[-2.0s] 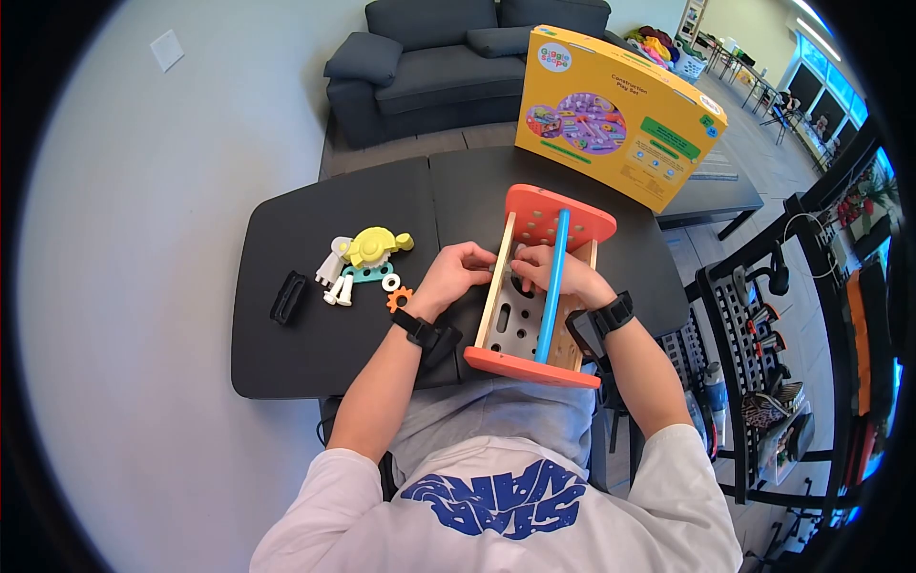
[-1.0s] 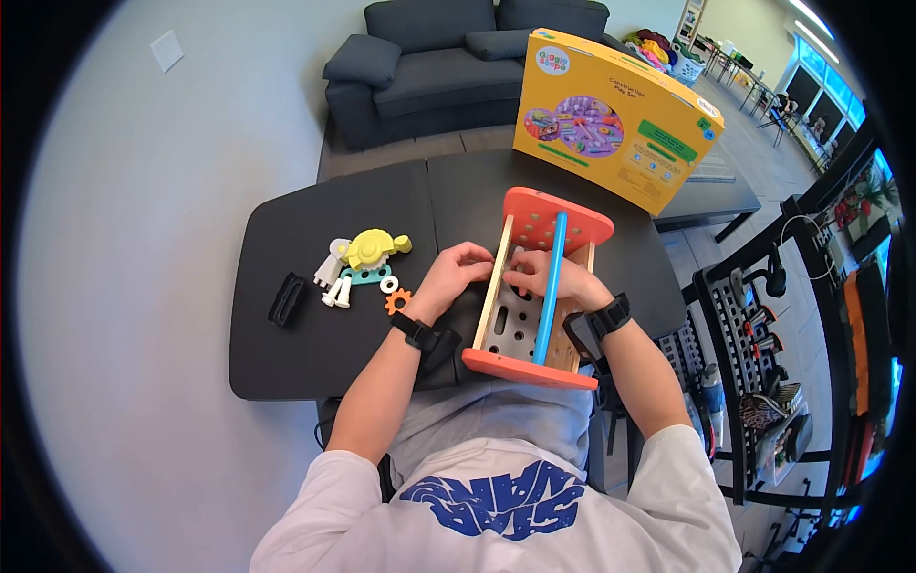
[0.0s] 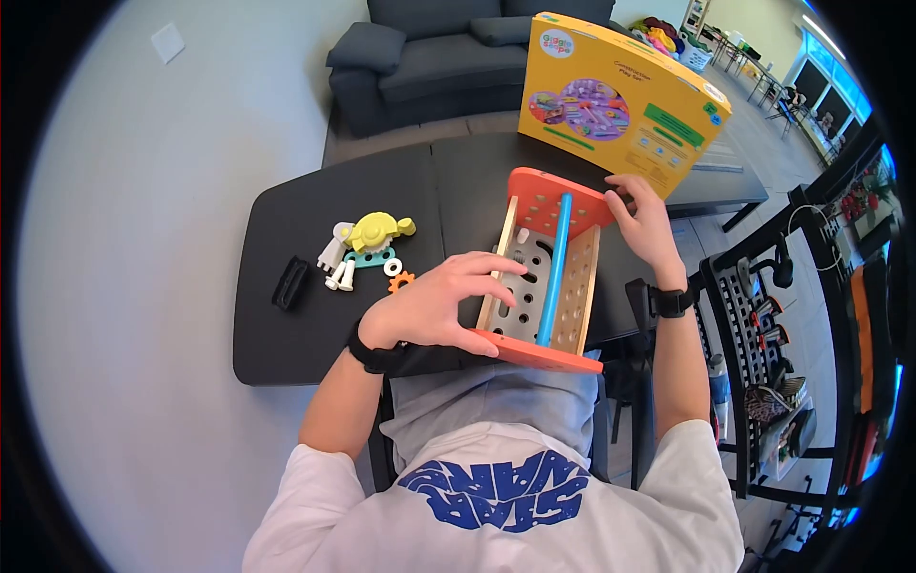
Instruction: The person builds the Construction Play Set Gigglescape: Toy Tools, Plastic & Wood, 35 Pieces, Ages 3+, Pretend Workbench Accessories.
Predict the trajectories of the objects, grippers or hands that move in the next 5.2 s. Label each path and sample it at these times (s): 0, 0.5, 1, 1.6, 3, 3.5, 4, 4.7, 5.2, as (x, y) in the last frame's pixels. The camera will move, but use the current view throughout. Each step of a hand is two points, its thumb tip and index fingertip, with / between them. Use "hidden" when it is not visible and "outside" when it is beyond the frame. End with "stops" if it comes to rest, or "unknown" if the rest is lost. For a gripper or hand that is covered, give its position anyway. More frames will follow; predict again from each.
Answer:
wooden toy workbench with red ends: (545, 275) (528, 257) (523, 252) (535, 234) (542, 223) stops
orange toy gear: (401, 284) (401, 284) (401, 284) (401, 284) (401, 284) (401, 284) (403, 286) (412, 290) (451, 290)
white split-shaft peg: (348, 275) (348, 275) (348, 275) (348, 275) (348, 275) (347, 269) (362, 283) (396, 293) (451, 290)
gray toy bolt: (529, 254) (566, 259) stops
left hand: (490, 350)/(509, 307) (431, 245)/(421, 236) (424, 222)/(451, 239) (447, 210)/(443, 179) (445, 234)/(443, 221) (352, 275)/(337, 272) (355, 296)/(349, 287) (399, 299)/(399, 280) (448, 297)/(440, 278)
right hand: (614, 190)/(616, 180) (618, 211)/(598, 230) (601, 229)/(579, 228) (621, 233)/(593, 226) (615, 259)/(634, 210) (493, 303)/(484, 286) (400, 309)/(420, 281) (413, 308)/(425, 289) (450, 307)/(463, 275)

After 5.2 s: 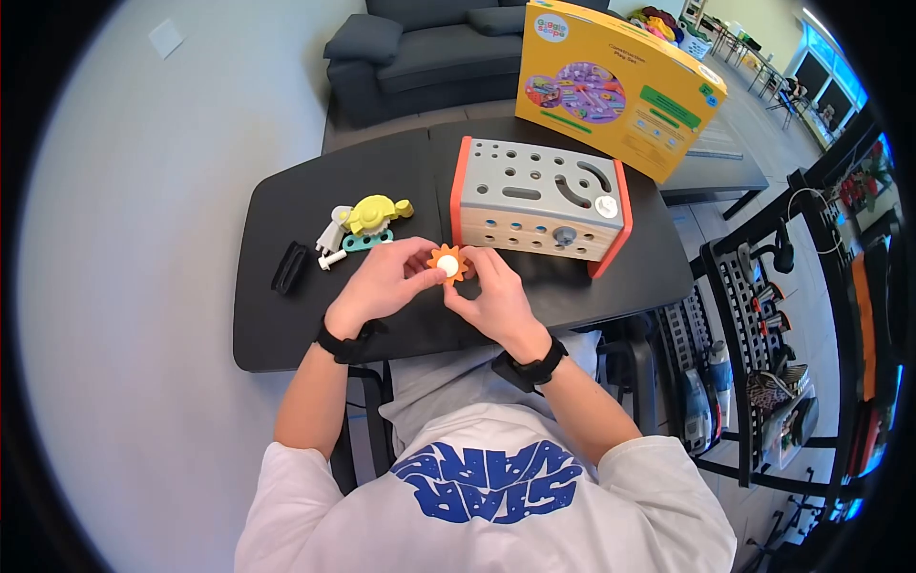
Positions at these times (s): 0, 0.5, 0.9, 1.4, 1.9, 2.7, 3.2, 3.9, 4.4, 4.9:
wooden toy workbench with red ends: (541, 202) (541, 202) (541, 202) (543, 197) (538, 195) (534, 216) (532, 226) stops
orange toy gear: (448, 265) (511, 259) (519, 249) (523, 238) (513, 270) stops
white split-shaft peg: (448, 265) (518, 250) (522, 243) (523, 258) (522, 277) stops
yellow and gray toy circular saw: (368, 216) (368, 216) (368, 216) (368, 216) (368, 216) (373, 215) (413, 145) (483, 179) (477, 188) (477, 188)
left hand: (446, 274)/(437, 256) (503, 270)/(503, 247) (507, 259)/(507, 236) (521, 250)/(537, 195) (496, 223)/(499, 192) (341, 221)/(350, 205) (392, 170)/(386, 134) (457, 178)/(461, 145) (398, 193)/(396, 155) (329, 263)/(331, 253)
right hand: (448, 284)/(460, 252) (509, 273)/(521, 251) (515, 263)/(525, 241) (529, 255)/(532, 229) (548, 227)/(550, 201) (526, 243)/(538, 221) (528, 253)/(541, 231) (528, 254)/(542, 232) (527, 252)/(543, 233) (544, 250)/(559, 224)

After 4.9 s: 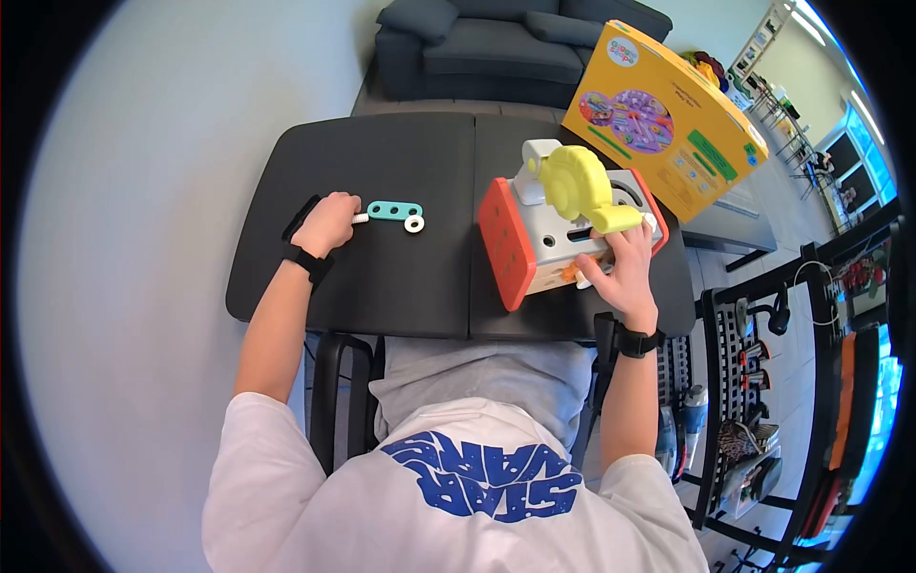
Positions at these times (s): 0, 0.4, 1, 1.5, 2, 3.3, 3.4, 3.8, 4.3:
white toy bolt: (358, 218) (393, 207) (480, 216) (497, 214) (490, 209) (477, 221) stops
white toy nut: (414, 223) (414, 223) (414, 223) (414, 223) (414, 223) (422, 229) (427, 232) (474, 185) (518, 202)
left hand: (350, 224)/(353, 214) (394, 221)/(390, 206) (483, 234)/(484, 211) (495, 225)/(493, 206) (485, 218)/(487, 200) (416, 238)/(414, 226) (421, 238)/(417, 231) (475, 196)/(474, 178) (513, 225)/(512, 202)
right hand: (579, 259)/(598, 238) (582, 260)/(597, 232) (569, 285)/(591, 228) (568, 281)/(544, 254) (583, 258)/(538, 205) (527, 224)/(507, 158) (522, 216)/(511, 158) (513, 206)/(516, 172) (523, 208)/(523, 192)

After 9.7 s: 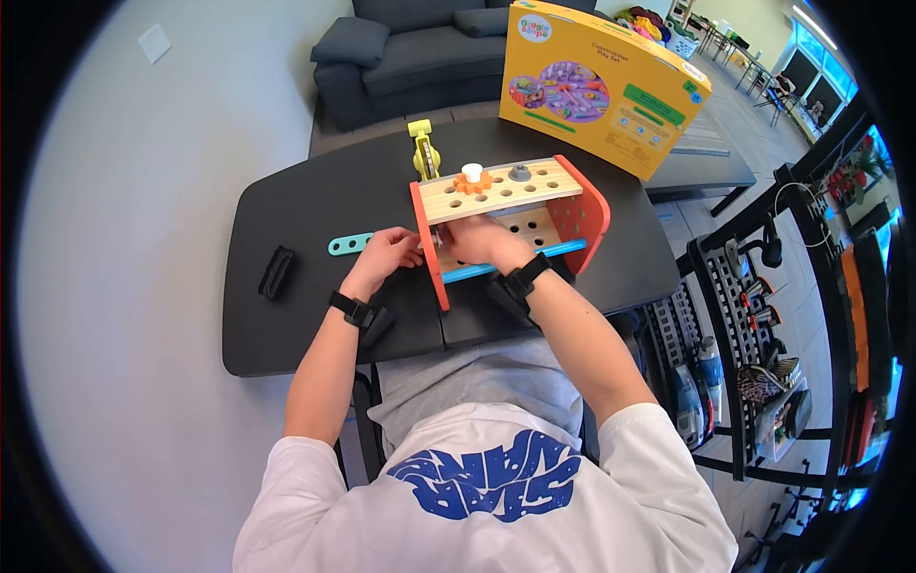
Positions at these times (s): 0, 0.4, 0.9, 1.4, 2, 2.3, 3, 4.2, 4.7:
white toy bolt: (421, 239) (420, 239) (420, 239) (419, 239) (420, 240) (419, 239) (420, 240) (415, 173) (415, 173)
left hand: (419, 243)/(421, 241) (416, 238)/(416, 235) (416, 236)/(421, 238) (411, 233)/(413, 230) (416, 242)/(414, 239) (416, 231)/(416, 231) (419, 239)/(419, 234) (417, 191)/(412, 191) (412, 194)/(405, 183)
right hand: (449, 238)/(445, 229) (447, 237)/(444, 229) (445, 241)/(443, 234) (443, 237)/(439, 228) (445, 235)/(443, 229) (444, 238)/(435, 227) (443, 241)/(433, 226) (592, 174)/(568, 184) (595, 183)/(579, 184)

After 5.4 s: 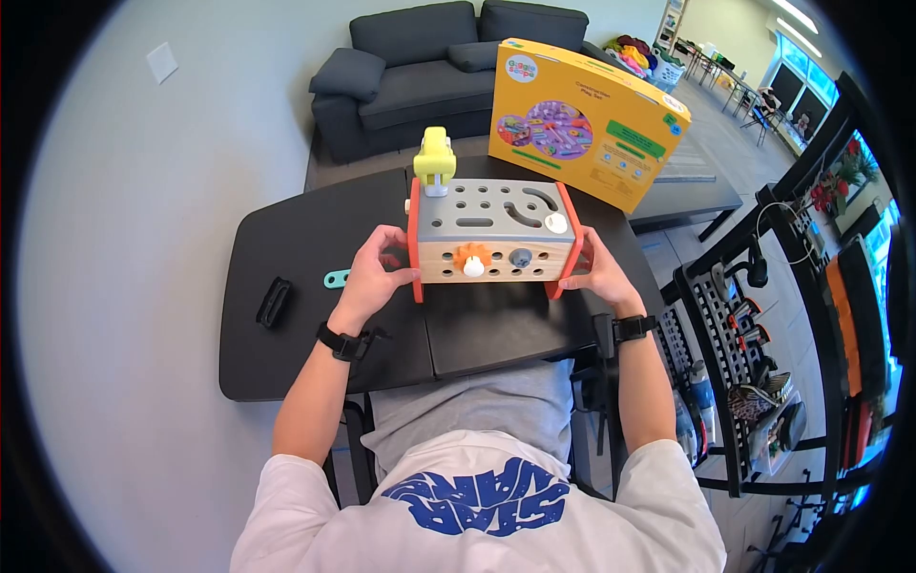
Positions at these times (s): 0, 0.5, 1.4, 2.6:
teal three-hole strip: (338, 278) (360, 274) (381, 254) (440, 233)
left hand: (418, 271)/(408, 243) (370, 282)/(367, 256) (374, 272)/(373, 250) (289, 301)/(280, 272)

